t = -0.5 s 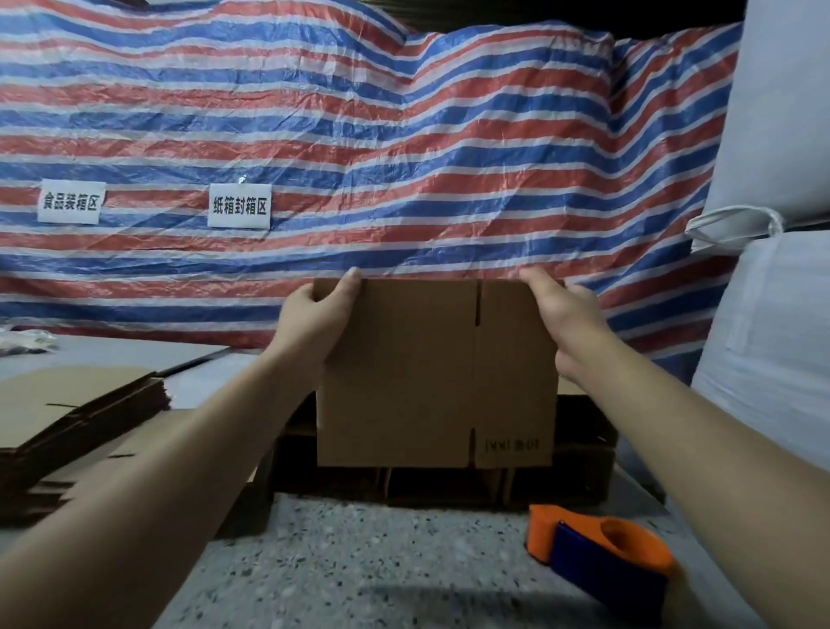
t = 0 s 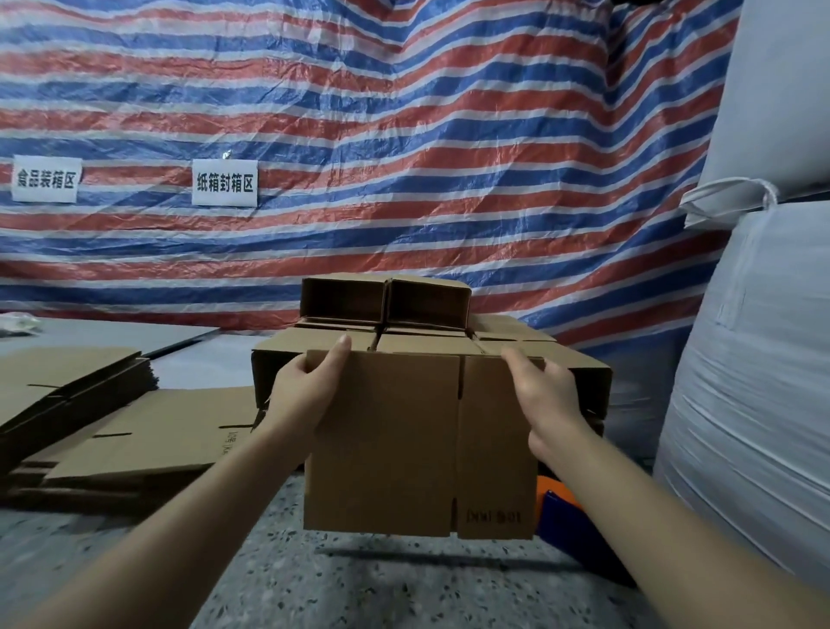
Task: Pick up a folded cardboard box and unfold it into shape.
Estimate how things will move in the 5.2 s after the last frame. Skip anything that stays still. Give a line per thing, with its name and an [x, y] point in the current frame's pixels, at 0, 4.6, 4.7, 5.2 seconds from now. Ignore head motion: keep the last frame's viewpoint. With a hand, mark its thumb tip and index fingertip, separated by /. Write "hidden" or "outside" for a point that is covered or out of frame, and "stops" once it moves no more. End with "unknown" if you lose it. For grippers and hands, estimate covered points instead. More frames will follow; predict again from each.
brown cardboard box: [421, 444] [441, 505] stops
left hand: [345, 333]/[338, 360] [369, 409]/[390, 418] [378, 416]/[397, 422] [382, 421]/[374, 353]
right hand: [502, 345]/[509, 355] [502, 422]/[488, 424] [494, 422]/[489, 421] [483, 437]/[488, 359]

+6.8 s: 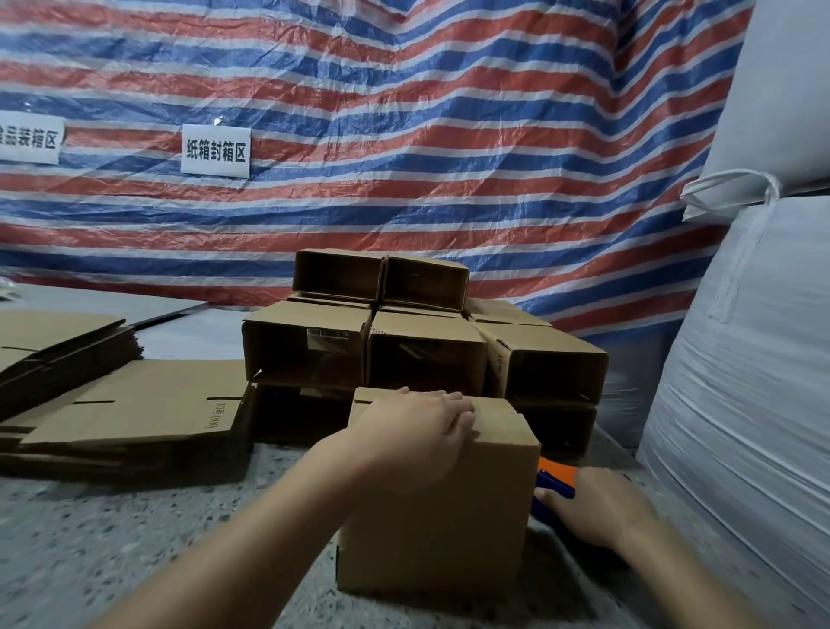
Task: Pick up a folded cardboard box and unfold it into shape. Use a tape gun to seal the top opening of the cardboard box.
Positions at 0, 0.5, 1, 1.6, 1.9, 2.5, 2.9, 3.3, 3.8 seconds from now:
orange and blue tape gun: [568, 499] [555, 345] [478, 331] [462, 347] [476, 352] [457, 357] [450, 361] [458, 362] [465, 363]
left hand: [474, 411]/[479, 397] [460, 399]/[462, 376] [380, 309]/[433, 362] [394, 348]/[413, 350] [363, 350]/[386, 349] [330, 400]/[332, 418] [347, 394]/[339, 434] [347, 408]/[359, 448] [367, 380]/[371, 411]
right hand: [535, 485]/[571, 509] [541, 283]/[541, 337] [458, 289]/[475, 311] [430, 304]/[469, 331] [443, 317]/[484, 339] [396, 350]/[450, 354] [395, 353]/[446, 357] stops

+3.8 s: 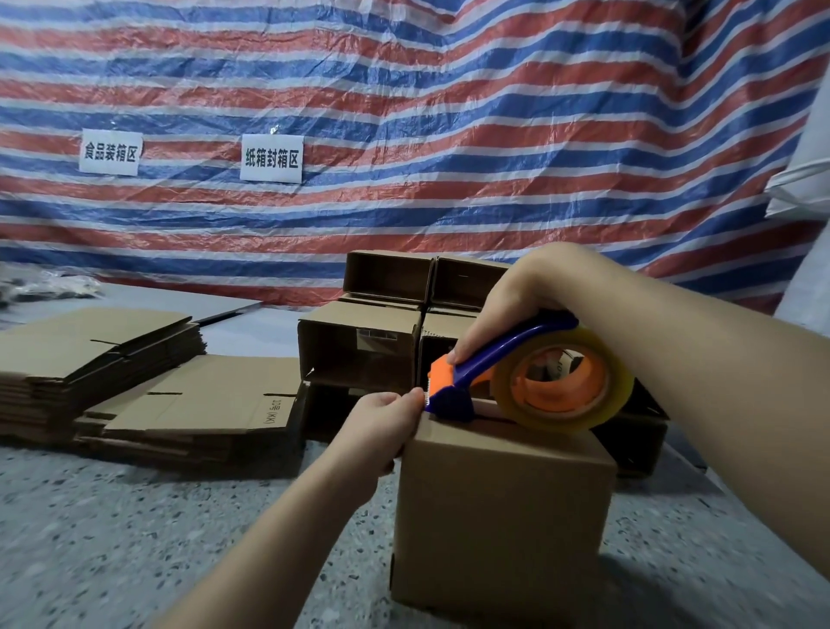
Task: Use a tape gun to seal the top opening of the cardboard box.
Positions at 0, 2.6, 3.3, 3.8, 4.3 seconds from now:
orange and blue tape gun: [541, 372] [742, 502] [688, 523] [733, 529] [733, 529]
left hand: [422, 384]/[425, 415] [609, 478]/[586, 417] [606, 478]/[587, 410] [606, 477]/[587, 409] [607, 477]/[578, 395]
right hand: [452, 361]/[504, 360] [636, 492]/[680, 474] [613, 425]/[630, 467] [596, 421]/[600, 454] [606, 430]/[577, 444]

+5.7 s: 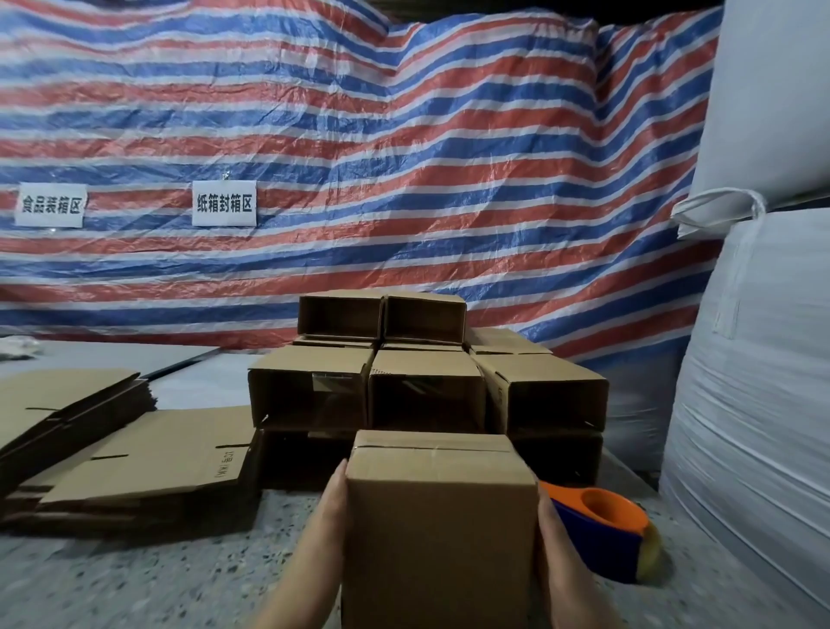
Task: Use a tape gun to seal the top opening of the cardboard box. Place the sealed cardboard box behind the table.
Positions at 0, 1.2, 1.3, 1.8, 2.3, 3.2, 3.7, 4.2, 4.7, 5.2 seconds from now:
brown cardboard box: [441, 532] [518, 255] [517, 257] [499, 298] [494, 314] [483, 317] stops
brown cardboard box: [158, 451] [158, 451] [158, 451] [158, 451] [158, 451] [158, 451] [158, 451] [169, 453] [183, 325] [324, 270]
left hand: [357, 470]/[363, 460] [475, 249]/[480, 219] [476, 251]/[483, 226] [483, 293]/[474, 288] [495, 286]/[474, 281] [467, 229]/[453, 296] [257, 365]/[242, 354] [228, 477]/[223, 449] [158, 330]/[165, 325] [215, 167]/[225, 181]
right hand: [518, 480]/[501, 466] [555, 234]/[553, 241] [547, 238]/[547, 247] [515, 281]/[513, 291] [525, 286]/[532, 301] [534, 242]/[512, 262] [472, 290]/[448, 320] [418, 349]/[397, 376] [410, 337]/[390, 363] [467, 162]/[453, 193]

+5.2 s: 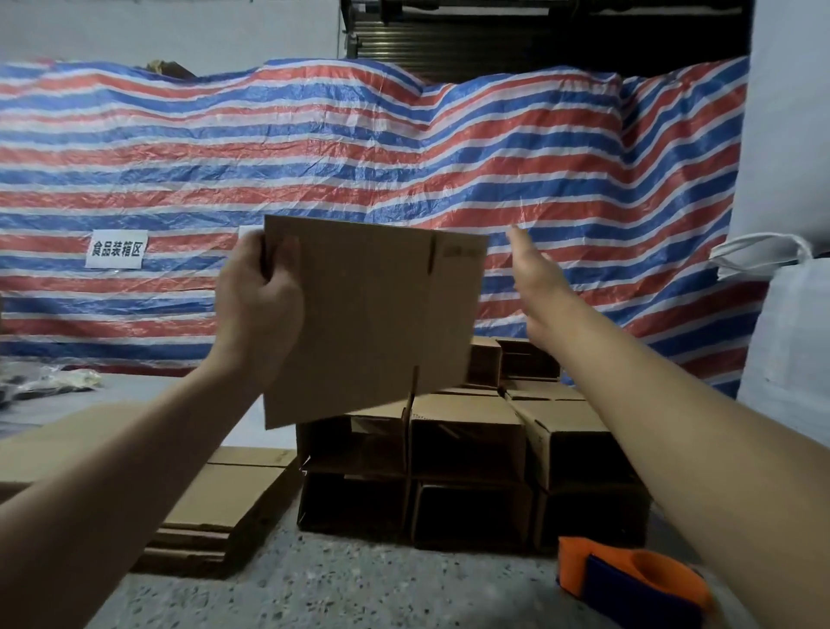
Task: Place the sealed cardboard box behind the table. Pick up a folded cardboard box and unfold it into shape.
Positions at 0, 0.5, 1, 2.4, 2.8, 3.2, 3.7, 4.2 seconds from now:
brown cardboard box: [370, 318] [503, 458] [490, 575] [505, 592] [502, 593] [499, 590] [501, 594] [505, 599]
left hand: [289, 234]/[295, 245] [398, 332]/[391, 350] [405, 440]/[411, 458] [388, 460]/[439, 487] [409, 466]/[440, 492] [429, 488]/[415, 458] [418, 480]/[437, 500] [424, 490]/[434, 486]
right hand: [510, 222]/[494, 247] [569, 325]/[571, 355] [566, 449]/[571, 469] unknown

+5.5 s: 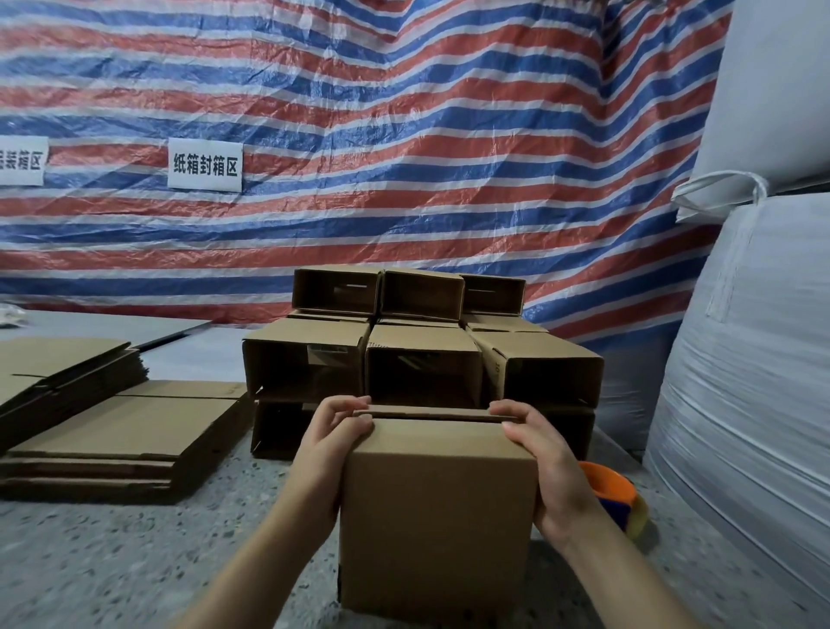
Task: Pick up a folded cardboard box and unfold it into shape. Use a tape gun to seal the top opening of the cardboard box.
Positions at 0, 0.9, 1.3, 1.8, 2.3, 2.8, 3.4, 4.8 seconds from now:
orange and blue tape gun: [607, 498] [607, 498] [607, 498] [581, 495] [535, 304] [289, 315] hidden [250, 350]
left hand: [371, 416]/[373, 405] [496, 449]/[470, 400] [491, 456]/[470, 402] [493, 459]/[469, 403] [497, 460]/[463, 399] [418, 352]/[429, 357] [404, 321]/[407, 324] [322, 400]/[328, 430]
right hand: [500, 420]/[485, 401] [508, 413]/[484, 419] [535, 417]/[559, 432] [545, 501]/[577, 506] [556, 268]/[528, 306] [489, 307]/[481, 345] [470, 310]/[475, 346] [410, 337]/[444, 353]

